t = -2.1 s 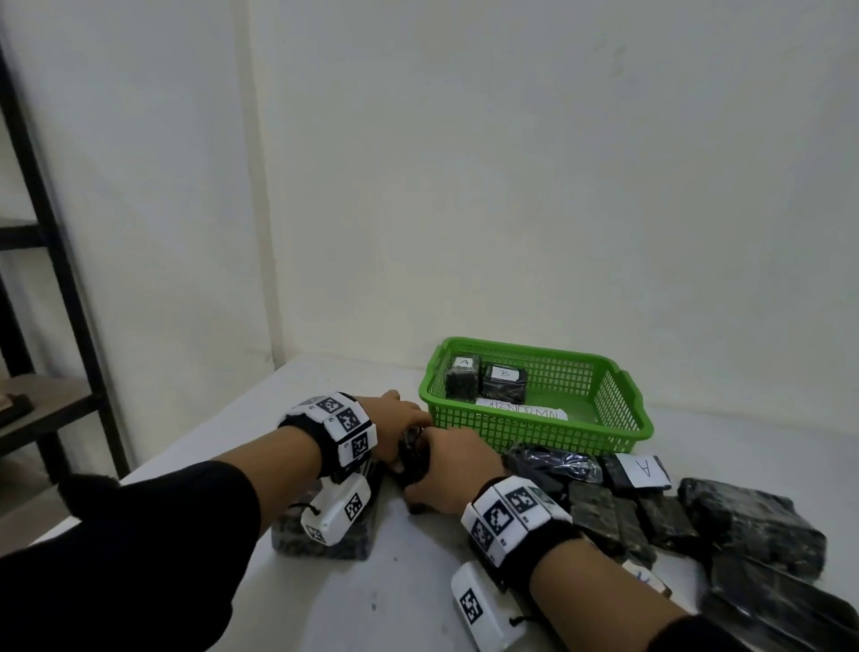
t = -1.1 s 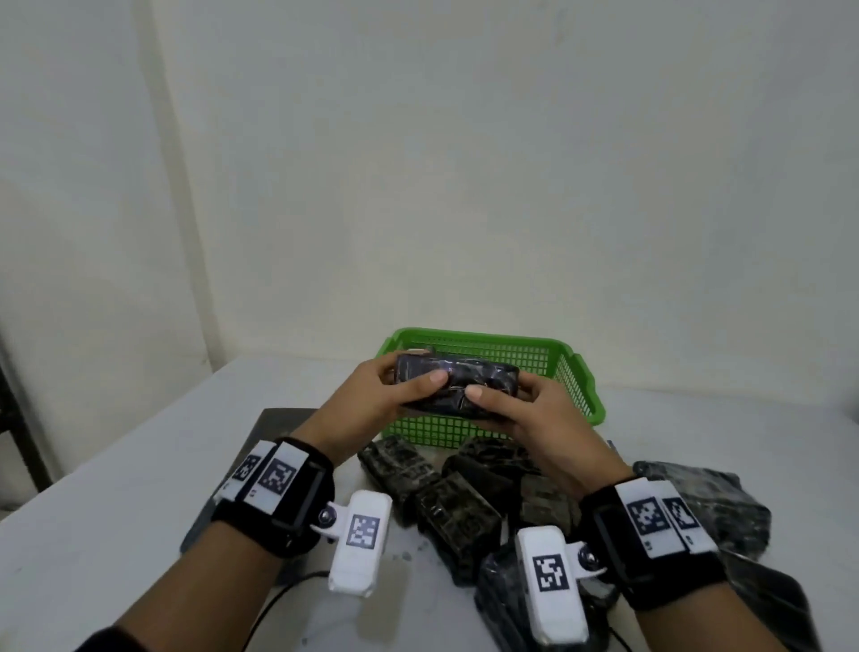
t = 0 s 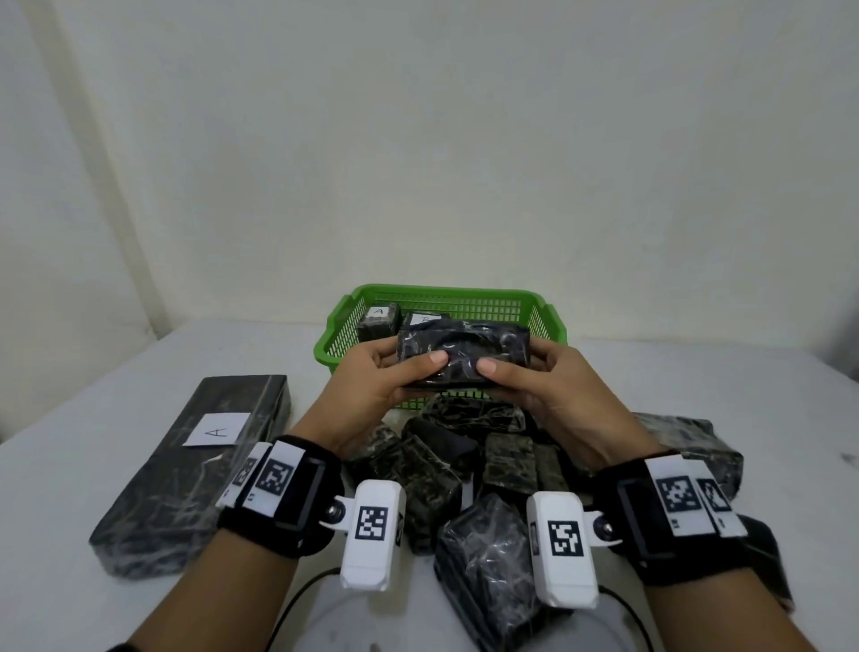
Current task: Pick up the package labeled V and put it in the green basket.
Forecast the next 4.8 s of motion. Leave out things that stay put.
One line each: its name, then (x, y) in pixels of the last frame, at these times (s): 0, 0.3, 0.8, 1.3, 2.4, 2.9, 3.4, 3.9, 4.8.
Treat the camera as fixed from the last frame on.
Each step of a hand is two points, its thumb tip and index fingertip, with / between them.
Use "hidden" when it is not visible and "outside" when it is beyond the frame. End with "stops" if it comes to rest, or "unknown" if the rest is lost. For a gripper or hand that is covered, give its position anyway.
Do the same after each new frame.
black wrapped package with blue A label: (463, 354) (470, 362) (477, 372) (476, 385) (465, 376) (466, 379) (466, 379) (468, 389) (477, 389)
left hand: (435, 360)/(444, 349) (445, 379)/(447, 350) (462, 410)/(450, 339) (451, 387)/(448, 361) (453, 379)/(449, 358) (438, 375)/(448, 362) (443, 375)/(449, 359) (451, 389)/(452, 361) (462, 392)/(454, 361)
right hand: (481, 365)/(484, 344) (494, 370)/(492, 345) (503, 363)/(486, 362) (488, 384)/(485, 363) (496, 386)/(489, 349) (474, 398)/(478, 363) (477, 398)/(478, 362) (480, 390)/(480, 365) (494, 381)/(491, 357)

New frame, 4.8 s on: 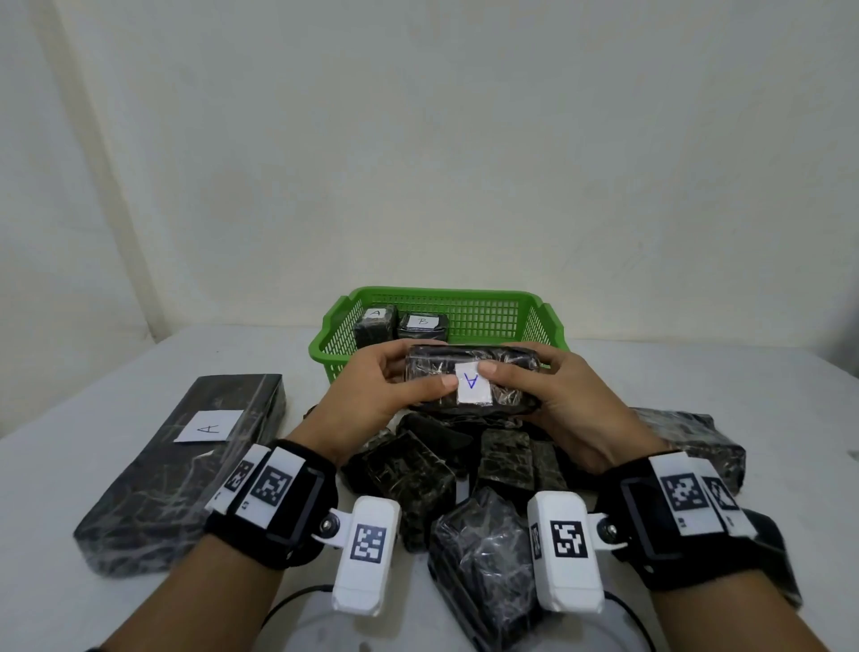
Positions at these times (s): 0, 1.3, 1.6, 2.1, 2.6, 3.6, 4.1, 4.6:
black wrapped package with blue A label: (471, 380) (468, 355) (478, 355) (464, 372) (453, 370) (454, 353) (449, 359) (452, 359)
left hand: (455, 382)/(448, 354) (436, 403)/(436, 351) (461, 388)/(448, 337) (456, 380)/(454, 343) (444, 393)/(447, 341) (458, 386)/(441, 316) (457, 403)/(436, 327) (448, 395)/(429, 323)
right hand: (487, 371)/(486, 350) (505, 338)/(482, 320) (483, 357)/(461, 348) (473, 368)/(471, 330) (460, 387)/(463, 333) (461, 353)/(452, 352) (445, 400)/(461, 328) (446, 421)/(467, 316)

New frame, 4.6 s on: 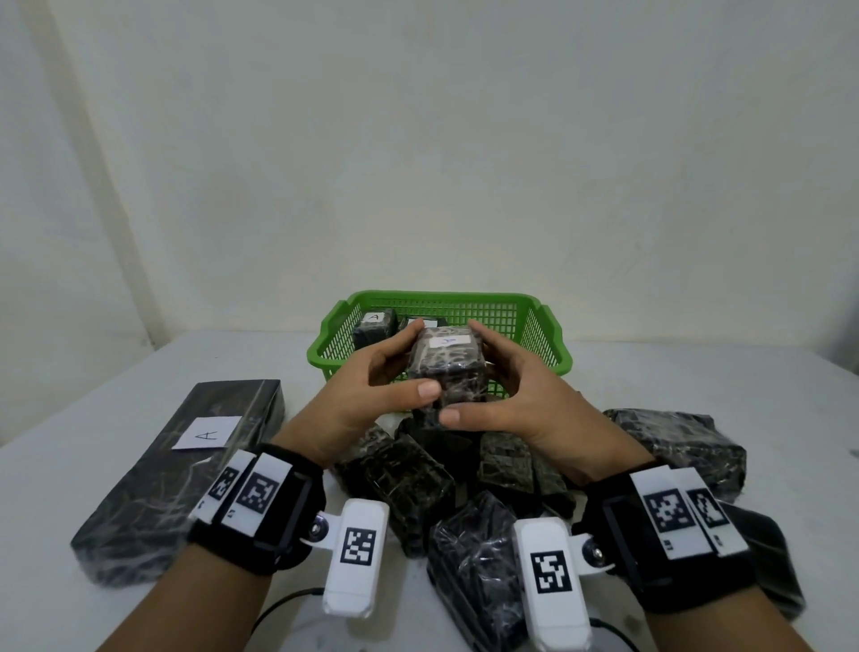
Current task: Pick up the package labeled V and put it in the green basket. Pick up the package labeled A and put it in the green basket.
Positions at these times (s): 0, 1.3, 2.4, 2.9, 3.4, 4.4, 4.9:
black wrapped package with blue A label: (448, 363) (419, 339) (383, 348) (383, 351) (381, 347) stops
left hand: (444, 399)/(426, 327) (389, 322)/(372, 320) (333, 330)/(340, 340) (339, 330)/(339, 338) (340, 330)/(341, 340) (368, 385)/(366, 347) (372, 515)/(428, 432)
right hand: (443, 425)/(463, 320) (449, 330)/(440, 340) (402, 344)/(412, 353) (392, 342)/(423, 348) (396, 340)/(416, 348) (375, 353)/(418, 309) (393, 521)/(414, 456)

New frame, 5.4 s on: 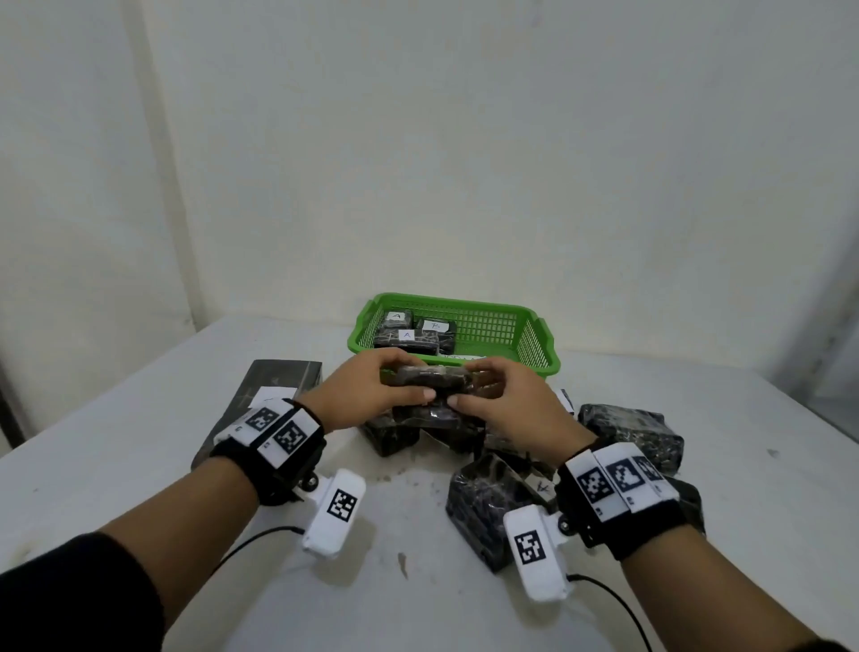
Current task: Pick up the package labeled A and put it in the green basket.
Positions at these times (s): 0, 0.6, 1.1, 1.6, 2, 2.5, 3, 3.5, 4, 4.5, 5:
dark wrapped package with red A label: (432, 394) (465, 379) (484, 369) (487, 373) (486, 355) (488, 369) (487, 368) (483, 358) (492, 384) (490, 380) (489, 373)
left hand: (432, 396)/(428, 368) (456, 376)/(460, 358) (482, 366)/(482, 354) (486, 363)/(479, 355) (477, 378)/(470, 337) (483, 364)/(481, 351) (481, 364)/(476, 351) (483, 390)/(470, 337) (493, 377)/(488, 362) (487, 377)/(480, 360) (480, 395)/(481, 352)
right hand: (447, 400)/(459, 371) (477, 378)/(481, 354) (491, 359)/(499, 343) (496, 365)/(502, 346) (500, 363)/(495, 352) (504, 367)/(501, 344) (510, 377)/(507, 346) (514, 359)/(496, 360) (505, 368)/(504, 363) (508, 377)/(503, 357) (511, 366)/(494, 365)

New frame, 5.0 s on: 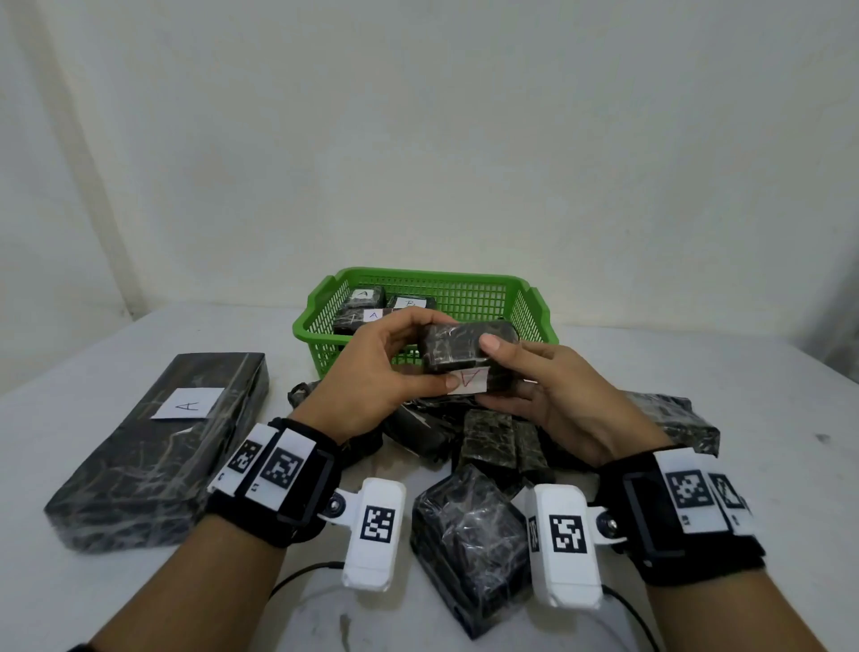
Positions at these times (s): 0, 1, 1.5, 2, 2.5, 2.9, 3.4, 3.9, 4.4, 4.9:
dark wrapped package with red A label: (470, 356) (468, 348) (466, 332) (456, 334) (460, 344) (463, 343) (467, 353) (473, 342) (468, 343) (458, 350)
left hand: (453, 387)/(453, 331) (452, 379)/(449, 329) (466, 372)/(445, 310) (435, 326)/(446, 329) (452, 328)/(442, 308) (459, 365)/(450, 314) (465, 348)/(450, 299) (467, 357)/(453, 299) (454, 342)/(459, 331) (446, 310)/(454, 352)
right hand: (490, 348)/(470, 347) (477, 365)/(482, 333) (480, 357)/(489, 318) (463, 374)/(468, 315) (464, 352)/(474, 317) (479, 357)/(485, 308) (474, 363)/(480, 309) (486, 345)/(477, 337) (471, 355)/(475, 329) (464, 364)/(477, 305)

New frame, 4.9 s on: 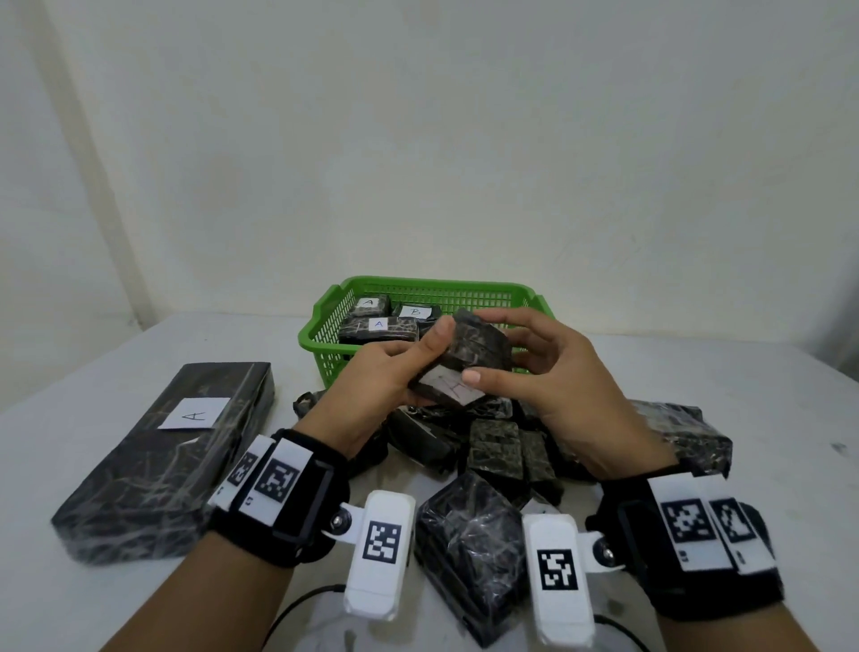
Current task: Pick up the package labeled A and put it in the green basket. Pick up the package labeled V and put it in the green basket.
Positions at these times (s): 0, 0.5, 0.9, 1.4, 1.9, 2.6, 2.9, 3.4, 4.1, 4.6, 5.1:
dark wrapped package with red A label: (463, 360) (476, 362) (450, 300) (370, 321) (353, 343) (351, 342) (351, 342) (351, 342) (351, 342) hidden hidden
dark oblong wrapped package: (331, 426) (331, 426) (331, 426) (331, 426) (331, 426) (331, 426) (331, 426) (334, 438) (336, 391) (385, 329) (457, 330)
left hand: (450, 319)/(460, 362) (455, 352)/(458, 355) (354, 292)/(349, 291) (324, 321)/(329, 333) (324, 320)/(328, 330) (325, 306)/(314, 317) (326, 310)/(316, 277) (316, 423)/(362, 378) (318, 417)/(345, 364) (375, 333)/(382, 321) (426, 324)/(436, 322)
right hand: (469, 374)/(482, 314) (495, 340)/(502, 327) (473, 293)/(469, 302) (391, 320)/(399, 332) (367, 343)/(390, 346) (381, 311)/(413, 313) (372, 327)/(406, 292) (340, 427)/(361, 384) (344, 420)/(351, 375) (406, 331)/(419, 305) (476, 333)/(488, 314)

